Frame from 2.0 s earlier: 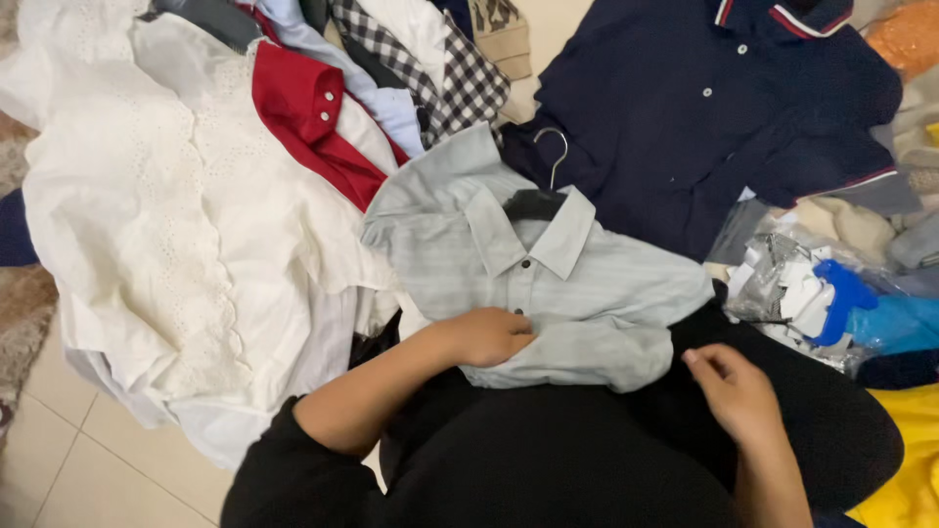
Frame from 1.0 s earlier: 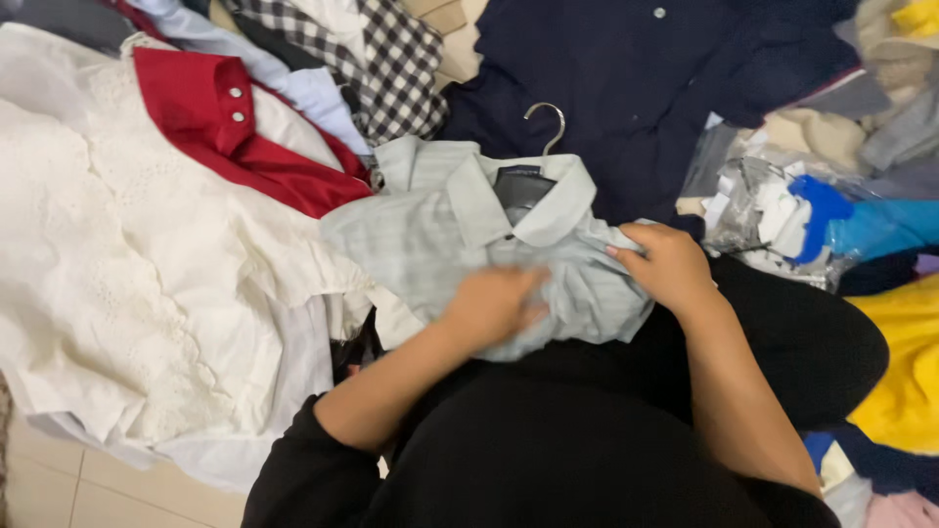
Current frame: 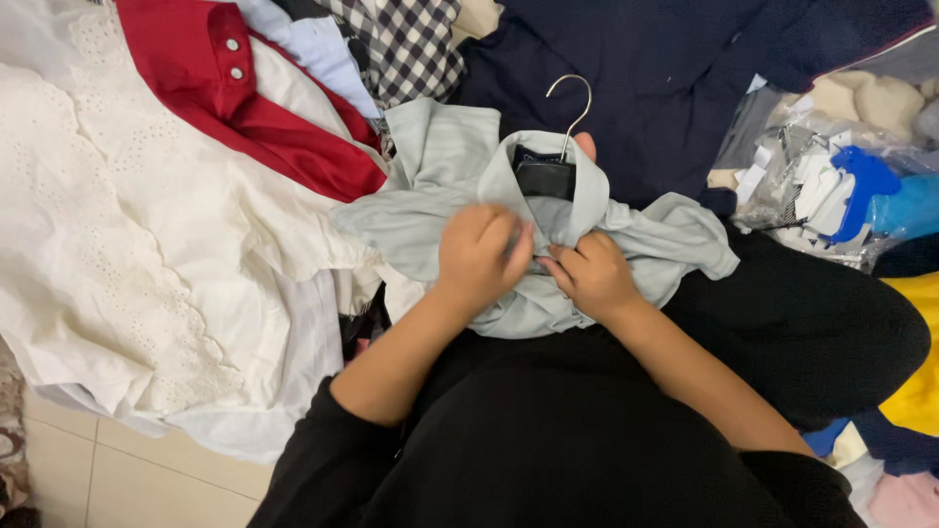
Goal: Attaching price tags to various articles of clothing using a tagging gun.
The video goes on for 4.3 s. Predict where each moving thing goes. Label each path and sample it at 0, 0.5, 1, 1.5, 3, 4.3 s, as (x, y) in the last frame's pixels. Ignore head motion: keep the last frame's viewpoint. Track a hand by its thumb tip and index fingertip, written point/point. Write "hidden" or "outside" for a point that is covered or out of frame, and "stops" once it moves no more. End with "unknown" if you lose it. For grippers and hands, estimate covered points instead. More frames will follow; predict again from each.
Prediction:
pale grey-green polo shirt on hanger: (536, 257) (514, 263) (509, 273) (565, 260) (555, 255) (576, 247)
blue tagging gun: (858, 188) (858, 188) (858, 188) (858, 188) outside outside
left hand: (531, 236)/(520, 237) (537, 186)/(560, 172) (518, 216)/(536, 200) (552, 220)/(546, 206) (578, 198)/(565, 207) (596, 190)/(577, 209)
right hand: (548, 263)/(555, 259) (555, 268)/(561, 265) (595, 296)/(592, 303) (616, 307)/(616, 321) (916, 194)/(927, 195) (938, 173)/outside

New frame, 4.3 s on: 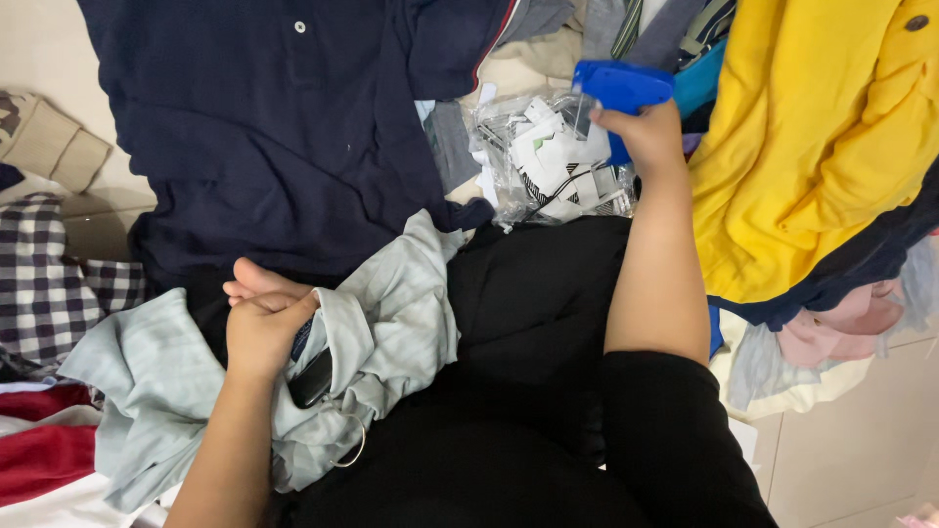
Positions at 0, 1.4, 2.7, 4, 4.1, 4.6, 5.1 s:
pale grey-green polo shirt on hanger: (330, 367) (327, 366) (328, 368) (301, 401) (296, 405) (251, 460) (293, 407)
blue tagging gun: (622, 97) (557, 108) (545, 172) (545, 172) (545, 172) (545, 172) (539, 178)
black and white striped tag: hidden hidden hidden (411, 359) (344, 435) (287, 420) (323, 396)
left hand: (318, 303)/(311, 331) (316, 304)/(313, 316) (317, 304)/(312, 316) (297, 324)/(316, 324) (294, 355)/(302, 344) (244, 410)/(264, 396) (310, 389)/(305, 373)
right hand: (591, 122)/(613, 99) (532, 124)/(548, 117) (532, 128)/(523, 104) (407, 327)/(400, 314) (337, 399)/(338, 373) (280, 406)/(284, 402) (501, 190)/(508, 185)

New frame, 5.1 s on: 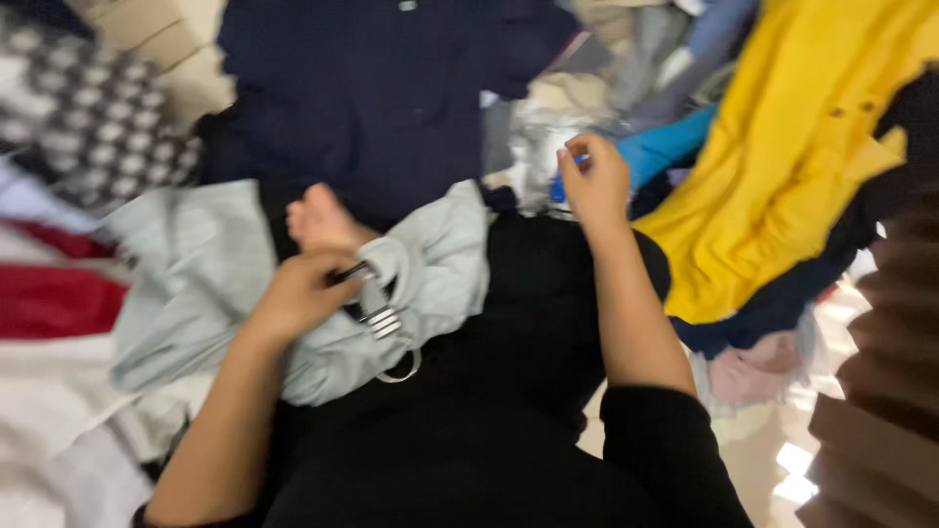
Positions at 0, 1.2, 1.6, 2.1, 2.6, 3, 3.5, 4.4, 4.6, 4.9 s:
pale grey-green polo shirt on hanger: (345, 308) (343, 336) (306, 361) (258, 324) (239, 347) (211, 358) (226, 352) (239, 346) (246, 343) (264, 336)
blue tagging gun: (565, 179) (572, 213) (483, 258) (478, 266) (456, 280) (476, 271) (464, 273) (438, 279) (434, 281) (485, 279)
black and white striped tag: (376, 304) (383, 306) (373, 318) (378, 306) (367, 312) (363, 309) (358, 304) (357, 297) (363, 300) (353, 319)
left hand: (366, 293)/(363, 279) (372, 297)/(375, 281) (358, 311)/(363, 286) (367, 302)/(369, 284) (358, 314)/(338, 270) (353, 326)/(327, 297) (356, 319)/(349, 310) (367, 316)/(361, 299) (365, 308)/(357, 294) (337, 284)/(331, 275)
right hand: (564, 158)/(571, 155) (524, 268)/(546, 248) (452, 312)/(483, 320) (441, 316)/(474, 326) (417, 330)/(439, 326) (442, 324)/(449, 302) (438, 320)/(428, 303) (429, 300)/(413, 296) (433, 302)/(416, 301) (474, 315)/(470, 297)

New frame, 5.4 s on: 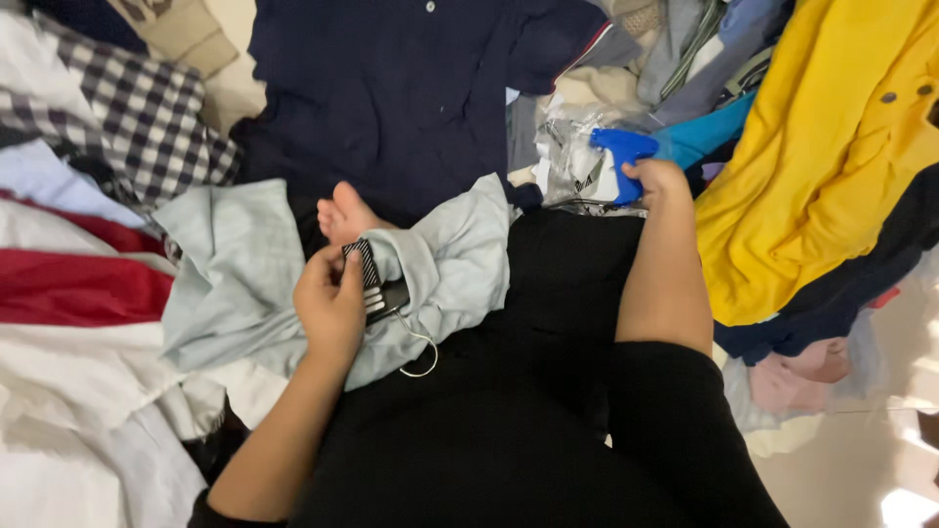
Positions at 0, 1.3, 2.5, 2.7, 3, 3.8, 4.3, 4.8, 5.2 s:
pale grey-green polo shirt on hanger: (367, 293) (360, 313) (121, 417) outside outside outside outside outside outside
navy polo shirt with striped trim: (403, 88) (403, 88) (403, 88) (403, 88) (403, 88) (433, 64) (425, 17) (394, 111) (392, 107)
left hand: (354, 264)/(349, 259) (358, 333)/(338, 297) (147, 439)/(141, 363) outside outside (143, 222)/(21, 157) (174, 216)/(42, 163) (413, 221)/(400, 213) (411, 222)/(399, 214)
right hand: (617, 175)/(632, 169) (454, 280)/(443, 258) (569, 156)/(549, 110) (257, 272)/(281, 281) outside (518, 130)/(531, 132) (479, 151)/(479, 115) (507, 134)/(516, 146) (446, 172)/(467, 185)

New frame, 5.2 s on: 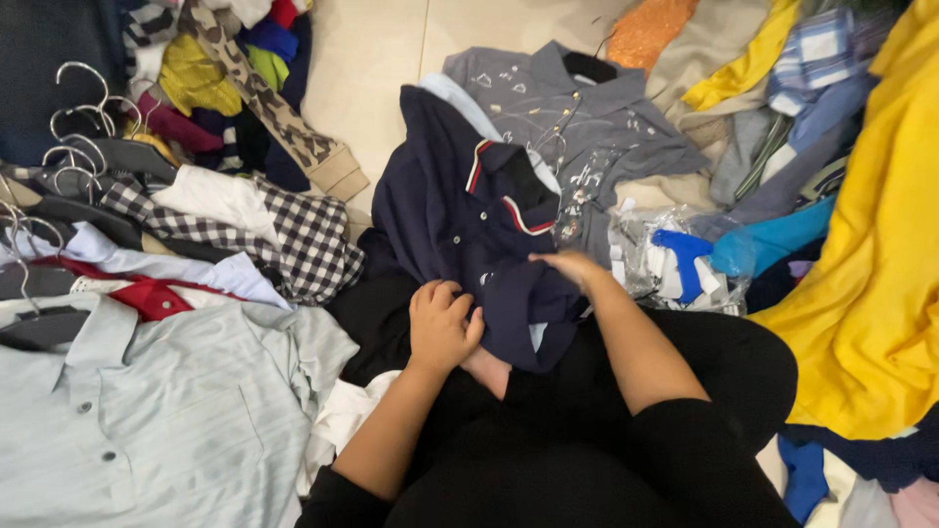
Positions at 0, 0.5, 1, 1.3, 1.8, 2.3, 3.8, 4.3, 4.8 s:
navy polo shirt with striped trim: (469, 227) (507, 152) (438, 323) (441, 312) (411, 345) (405, 348) (416, 335) (416, 333) (435, 330)
light blue button shirt on hanger: (467, 106) outside (365, 221) (402, 238) stops
left hand: (482, 319)/(473, 311) (478, 326)/(455, 289) (408, 345)/(370, 328) (405, 326)/(400, 307) (385, 410)/(392, 387) (453, 417)/(456, 396) (476, 404)/(478, 395) (478, 403)/(486, 385) (490, 376)/(480, 378)
right hand: (514, 273)/(534, 281) (650, 154)/(675, 151) (580, 302)/(576, 283) (582, 281)/(566, 257) (537, 395)/(526, 370) (488, 413)/(483, 398) (488, 370)/(488, 366) (486, 364)/(488, 362) (506, 349)/(505, 340)

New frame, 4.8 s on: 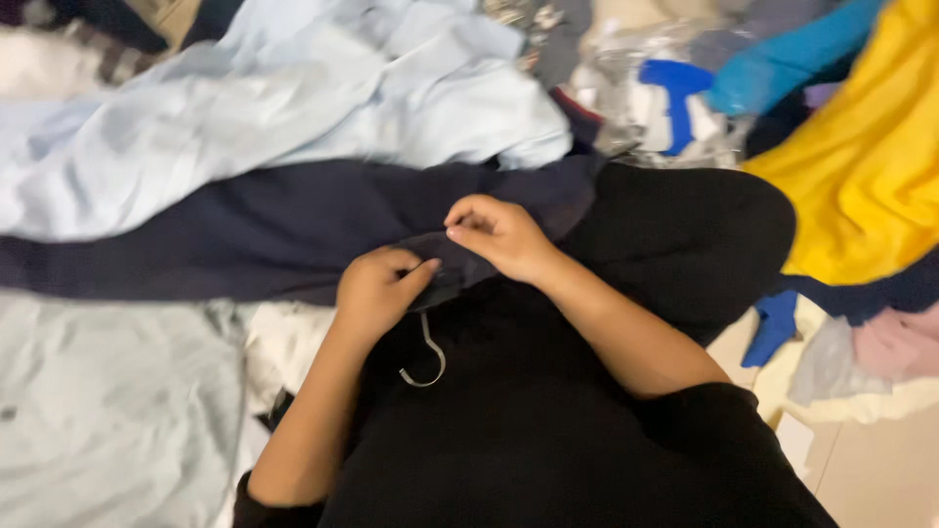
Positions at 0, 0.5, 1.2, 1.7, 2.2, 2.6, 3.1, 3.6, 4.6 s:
blue tagging gun: (675, 97) (694, 94) (851, 57) stops
navy polo shirt with striped trim: (352, 227) (357, 221) (374, 195) (370, 189) stops
black and white striped tag: hidden hidden hidden hidden (676, 85) (677, 92) (731, 55) hidden hidden
left hand: (437, 273)/(426, 277) (428, 251)/(397, 272) (438, 222)/(407, 252) stops
right hand: (453, 239)/(451, 227) (682, 101)/(698, 129) (660, 117)/(670, 102) (672, 76)/(670, 78) (696, 88)/(710, 71) (710, 84)/(711, 73) (758, 68)/(764, 59) (683, 82)/(663, 71) (650, 87)/(646, 74)

